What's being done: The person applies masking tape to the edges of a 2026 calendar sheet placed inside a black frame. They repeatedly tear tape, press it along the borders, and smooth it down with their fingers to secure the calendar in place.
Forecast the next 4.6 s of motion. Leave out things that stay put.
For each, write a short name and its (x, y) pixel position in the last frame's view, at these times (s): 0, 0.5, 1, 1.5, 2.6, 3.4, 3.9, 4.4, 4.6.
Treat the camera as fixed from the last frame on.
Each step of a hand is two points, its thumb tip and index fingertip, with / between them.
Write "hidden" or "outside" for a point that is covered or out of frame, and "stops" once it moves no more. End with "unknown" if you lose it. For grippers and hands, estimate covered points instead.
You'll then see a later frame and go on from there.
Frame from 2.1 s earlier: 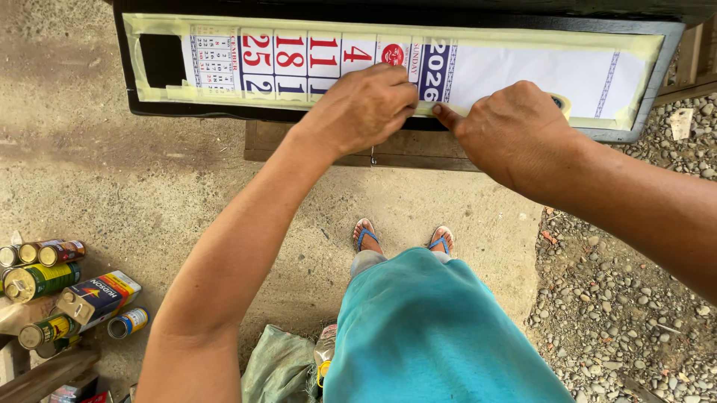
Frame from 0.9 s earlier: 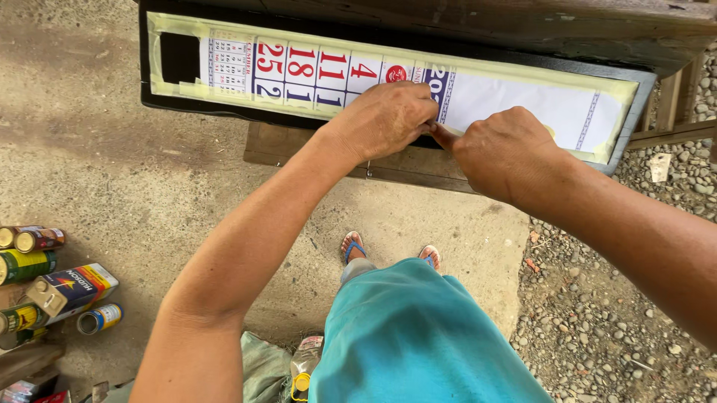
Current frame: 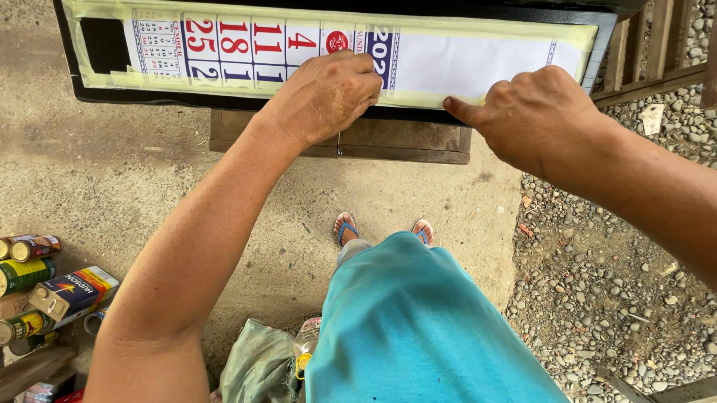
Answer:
roll of masking tape: hidden hidden hidden hidden (545, 98) (632, 97) (621, 98) (621, 96) (562, 112)
left hand: (372, 98)/(364, 96) (374, 101)/(366, 98) (416, 101)/(410, 96) (367, 92)/(361, 95) (425, 100)/(422, 100) (422, 102)/(418, 99) (466, 103)/(464, 101) (474, 104)/(468, 102) (486, 108)/(480, 108)
right hand: (498, 115)/(450, 96) (491, 131)/(445, 98) (486, 126)/(444, 101) (487, 130)/(446, 99) (546, 110)/(501, 96) (543, 129)/(495, 99) (533, 122)/(487, 94) (531, 123)/(496, 101) (538, 131)/(547, 103)

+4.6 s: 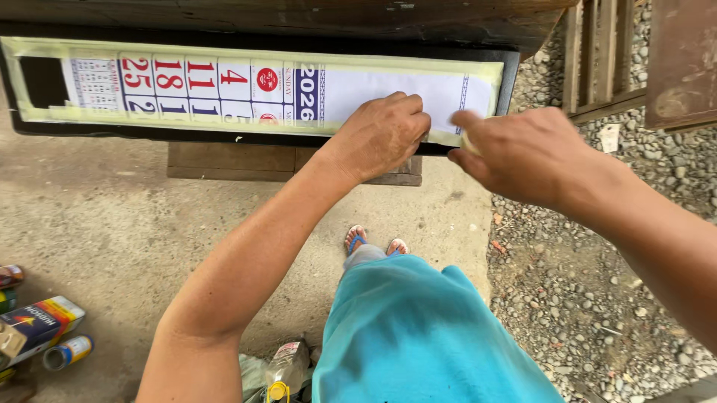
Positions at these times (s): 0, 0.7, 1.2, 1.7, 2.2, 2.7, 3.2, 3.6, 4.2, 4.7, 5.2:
roll of masking tape: (474, 140) (533, 141) (534, 144) (525, 147) (573, 143) (391, 192) (388, 181) (385, 172) stops
left hand: (417, 135)/(412, 135) (418, 145)/(418, 144) (471, 148)/(475, 132) (477, 153)/(474, 150) (475, 148)/(473, 147) (471, 155)/(464, 157) (489, 139)/(466, 150) (492, 137)/(467, 147) (434, 114)/(437, 100) (385, 155)/(390, 147) (384, 161)/(388, 147)
right hand: (461, 157)/(470, 130) (496, 150)/(525, 164) (497, 162)/(514, 167) (483, 159)/(502, 172) (536, 158)/(547, 160) (395, 192)/(386, 181) (473, 182)/(486, 169) (481, 159)/(488, 160) (480, 149)/(487, 152) (478, 150)/(483, 153) (478, 151)/(505, 156)

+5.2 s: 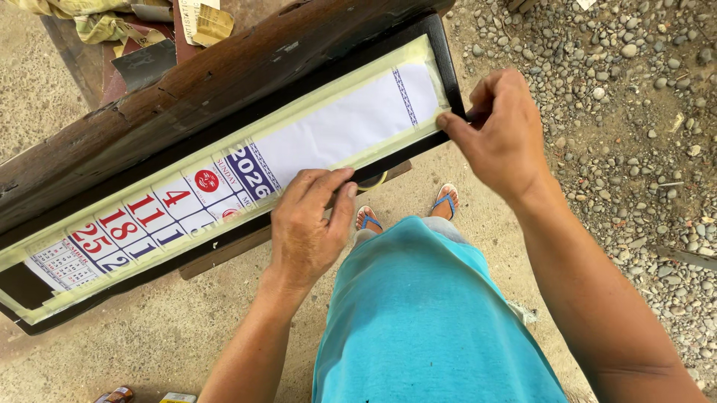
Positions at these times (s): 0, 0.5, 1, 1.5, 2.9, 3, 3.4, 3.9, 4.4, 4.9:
left hand: (354, 185)/(352, 170) (421, 150)/(430, 121) (418, 142)/(420, 109) (408, 132)/(412, 97) (381, 169)/(379, 147) (372, 170)/(372, 149) (335, 188)/(333, 166) (161, 246)/(159, 236) (85, 298)/(69, 282) (73, 299)/(53, 284)
right hand: (443, 117)/(474, 108) (470, 96)/(485, 90) (487, 150)/(495, 145) (492, 166)/(498, 159) (434, 155)/(407, 130) (434, 153)/(406, 129) (420, 150)/(397, 133) (239, 229)/(218, 214) (115, 286)/(85, 269) (118, 285)/(90, 273)

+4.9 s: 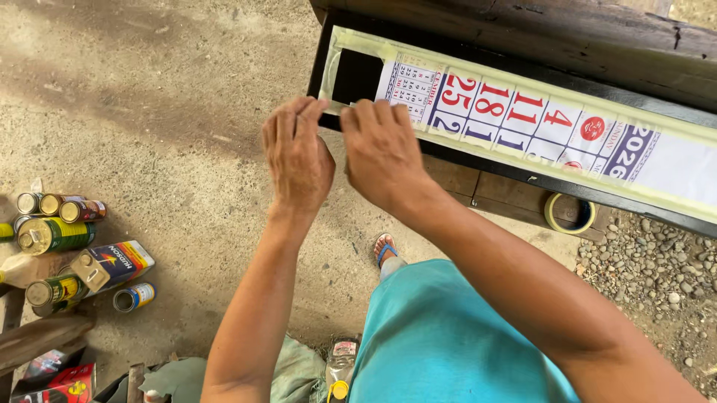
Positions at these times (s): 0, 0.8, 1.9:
left hand: (313, 123)/(321, 99) (385, 144)/(402, 126) (564, 221)/(590, 196)
right hand: (363, 143)/(354, 115) (480, 191)/(497, 151) (607, 225)/(627, 197)

